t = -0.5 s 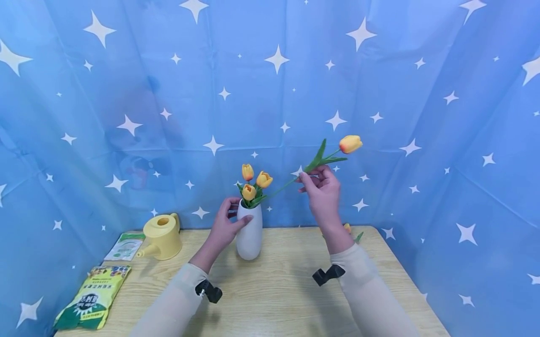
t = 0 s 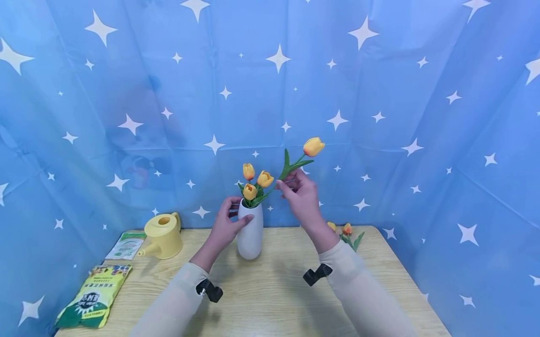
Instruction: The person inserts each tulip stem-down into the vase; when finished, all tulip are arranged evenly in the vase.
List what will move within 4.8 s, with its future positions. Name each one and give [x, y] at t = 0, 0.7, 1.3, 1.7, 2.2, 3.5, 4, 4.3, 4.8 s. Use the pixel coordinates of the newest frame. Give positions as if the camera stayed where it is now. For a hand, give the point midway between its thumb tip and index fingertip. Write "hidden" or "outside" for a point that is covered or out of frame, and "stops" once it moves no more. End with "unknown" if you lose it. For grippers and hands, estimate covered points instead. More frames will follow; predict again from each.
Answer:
yellow tulip with green leaves: [291, 168] [279, 181] [270, 185] [267, 186] stops
right hand: [285, 180] [274, 194] [271, 193] [267, 197] [265, 202] [333, 235] [350, 248] [350, 253] [351, 259]

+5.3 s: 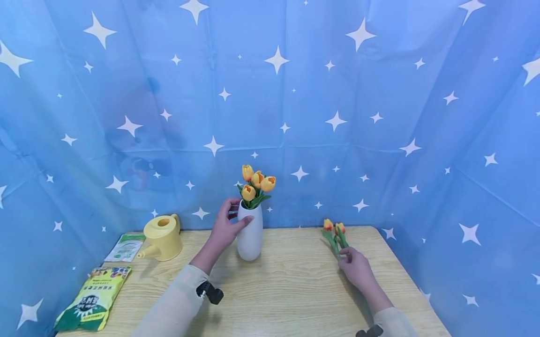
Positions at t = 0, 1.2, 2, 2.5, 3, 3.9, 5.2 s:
yellow tulip with green leaves: [344, 245] [332, 227] [332, 223] [332, 216] [335, 198] [336, 170] [302, 157]
right hand: [348, 259] [337, 242] [328, 232] [328, 222] [328, 204] [326, 175] [297, 166]

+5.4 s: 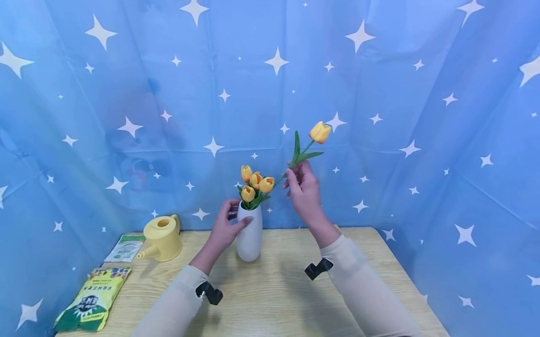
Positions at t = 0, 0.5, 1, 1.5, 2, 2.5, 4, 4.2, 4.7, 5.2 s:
yellow tulip with green leaves: [298, 159] [283, 171] [278, 179] [272, 179] stops
right hand: [293, 168] [281, 184] [272, 191] [268, 197] [270, 194] [269, 198] [343, 236] [350, 244] [354, 258] [353, 259]

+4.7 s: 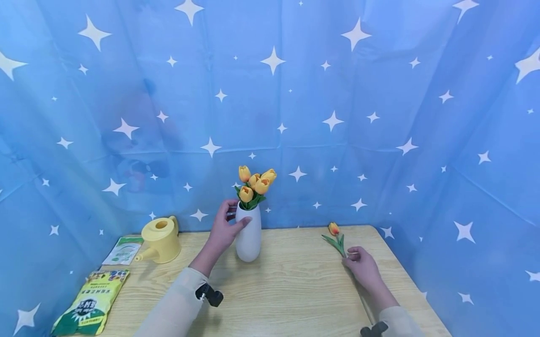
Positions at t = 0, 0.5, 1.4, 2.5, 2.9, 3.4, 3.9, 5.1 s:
yellow tulip with green leaves: [339, 245] [340, 246] [342, 236] [343, 193] [341, 179] [334, 171] [329, 168] [283, 184]
right hand: [353, 256] [352, 258] [348, 245] [333, 198] [328, 182] [324, 175] [317, 173] [274, 193]

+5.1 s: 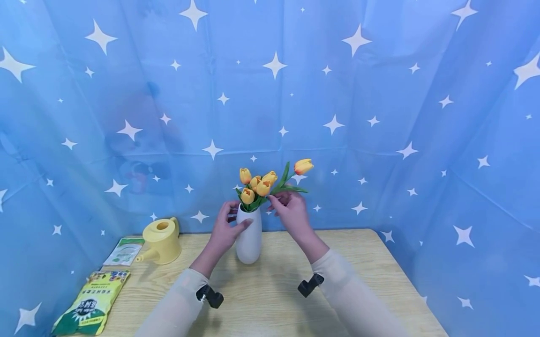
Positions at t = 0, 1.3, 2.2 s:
yellow tulip with green leaves: [284, 185] [272, 187] [268, 192]
right hand: [275, 195] [270, 196] [265, 203]

